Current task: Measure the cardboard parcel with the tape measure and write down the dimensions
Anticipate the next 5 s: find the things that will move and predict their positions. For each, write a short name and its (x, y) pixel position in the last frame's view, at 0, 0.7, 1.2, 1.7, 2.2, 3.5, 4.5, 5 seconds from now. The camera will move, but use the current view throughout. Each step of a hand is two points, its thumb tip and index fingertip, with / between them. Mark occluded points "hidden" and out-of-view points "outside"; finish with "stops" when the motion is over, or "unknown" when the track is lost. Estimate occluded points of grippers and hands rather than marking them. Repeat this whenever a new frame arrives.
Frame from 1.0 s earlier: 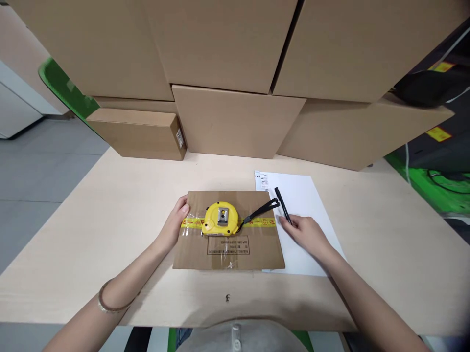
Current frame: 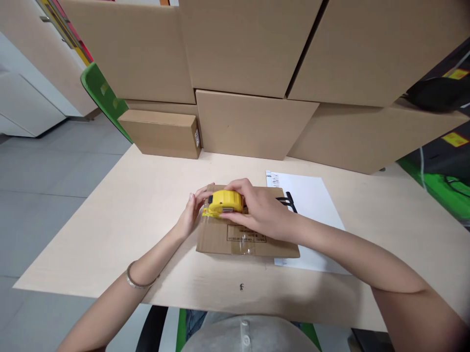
small cardboard parcel with yellow tape: (247, 224) (247, 224) (247, 224) (247, 224) (247, 224) (247, 224) (252, 201) (257, 220)
yellow tape measure: (225, 203) (288, 205) (317, 209) (211, 204) (291, 246) (274, 184) (359, 210) (293, 193)
left hand: (191, 190)/(216, 192) (207, 201)/(217, 195) (208, 201)/(218, 196) (193, 192)/(214, 191) (240, 253)/(257, 233) (269, 289)/(280, 257) (209, 203)/(201, 163) (218, 248)/(208, 187)
right hand: (221, 215)/(222, 191) (283, 216)/(279, 202) (308, 219)/(305, 206) (216, 208)/(200, 202) (305, 251)/(283, 247) (280, 191)/(262, 185) (350, 223)/(339, 206) (288, 208)/(283, 185)

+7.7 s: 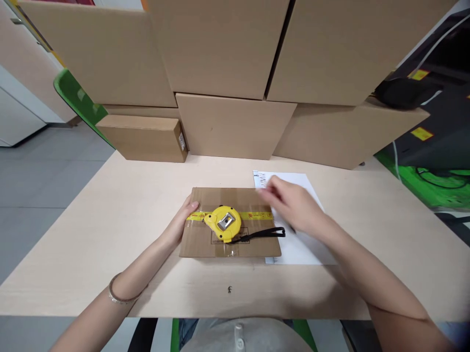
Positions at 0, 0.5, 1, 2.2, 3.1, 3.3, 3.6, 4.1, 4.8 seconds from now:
yellow tape measure: (225, 223) (225, 223) (225, 223) (225, 223) (225, 223) (225, 223) (225, 223) (225, 223) (199, 203)
black pen: hidden (284, 204) (296, 184) (292, 185) (291, 184) (291, 183) (273, 174) (272, 186) (272, 186)
right hand: (256, 192)/(266, 200) (282, 213)/(292, 224) (265, 192)/(276, 191) (265, 195)/(274, 195) (263, 193)/(262, 190) (263, 193)/(262, 190) (270, 187)/(276, 198) (251, 196)/(252, 190) (194, 215)/(194, 192)

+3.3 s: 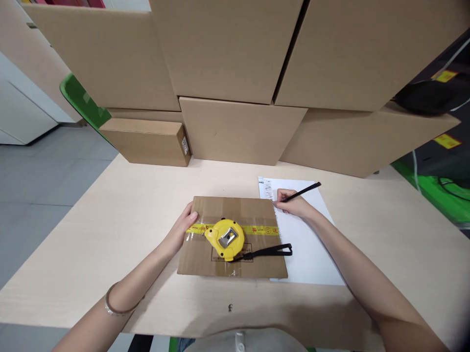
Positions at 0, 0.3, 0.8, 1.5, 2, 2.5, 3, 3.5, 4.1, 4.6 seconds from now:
yellow tape measure: (227, 239) (227, 239) (227, 239) (200, 216) (282, 219) (284, 218) (242, 232) (267, 262) (256, 183) (274, 273)
black pen: (299, 193) (280, 182) (279, 205) stops
left hand: (197, 209)/(205, 202) (197, 209)/(204, 199) (188, 206)/(207, 205) (175, 204)/(204, 200) (194, 213)/(207, 206) (194, 212)/(206, 205) (186, 213)/(202, 201) (246, 306)/(260, 279) (248, 309)/(264, 276) (238, 327)/(243, 267)
right hand: (268, 201)/(268, 197) (276, 195)/(282, 207) (256, 209)/(257, 201) (194, 230)/(196, 203) (276, 232)/(272, 219) (274, 231)/(272, 219) (244, 243)/(231, 232) (272, 262)/(257, 266) (259, 189)/(250, 182) (285, 272)/(267, 271)

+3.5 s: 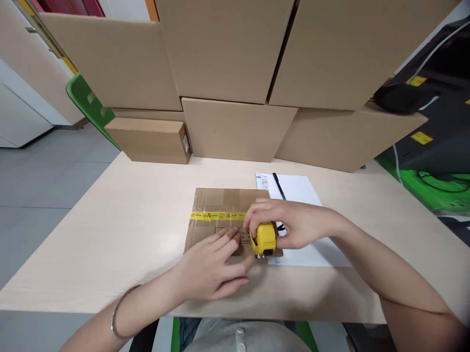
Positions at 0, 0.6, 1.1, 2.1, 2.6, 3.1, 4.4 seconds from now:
small cardboard parcel with yellow tape: (234, 222) (234, 222) (234, 222) (235, 209) (233, 221) (237, 215) (229, 240)
yellow tape measure: (264, 240) (253, 174) (270, 249) (315, 177) (196, 201) hidden (235, 243)
left hand: (246, 279)/(258, 257) (248, 282)/(262, 254) (240, 291)/(244, 244) (200, 236)/(191, 189) (197, 246)/(172, 200) (198, 245)/(193, 207) (199, 208)/(204, 203)
right hand: (269, 240)/(256, 242) (256, 179)/(248, 173) (280, 247)/(264, 246) (304, 185)/(300, 176) (190, 215)/(198, 201) unknown

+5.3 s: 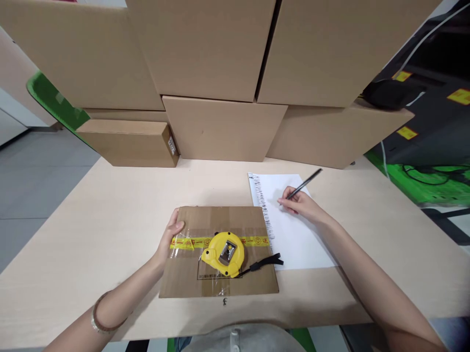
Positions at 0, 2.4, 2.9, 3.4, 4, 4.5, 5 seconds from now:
yellow tape measure: (225, 254) (225, 254) (225, 254) (225, 254) (225, 254) (201, 233) (227, 238)
black pen: (302, 186) (299, 223) (299, 224) (298, 218) (270, 218) stops
left hand: (183, 220)/(187, 211) (185, 219)/(189, 212) (184, 219)/(190, 212) (184, 219)/(190, 213) (182, 220)/(196, 215) (161, 213)/(195, 216) (178, 234)/(196, 219)
right hand: (275, 198)/(286, 202) (267, 233)/(283, 237) (267, 235)/(281, 238) (269, 225)/(284, 234) (260, 217)/(262, 215) (187, 256)/(194, 221) (218, 254)/(218, 237)

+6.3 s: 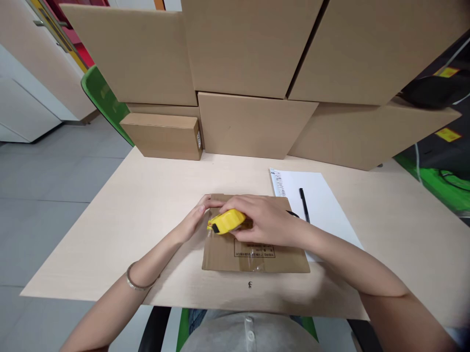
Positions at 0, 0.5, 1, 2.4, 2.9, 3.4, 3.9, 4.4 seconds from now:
small cardboard parcel with yellow tape: (254, 236) (254, 236) (254, 236) (254, 236) (256, 219) (261, 213) (262, 227) (266, 222)
yellow tape measure: (227, 222) (296, 275) (276, 197) (305, 272) (325, 214) (381, 222) (227, 200) (325, 212)
right hand: (235, 230)/(222, 216) (305, 277)/(288, 272) (284, 204)/(263, 200) (316, 277)/(299, 267) (317, 225)/(313, 215) (395, 227)/(355, 215) (223, 215)/(217, 192) (323, 224)/(309, 202)

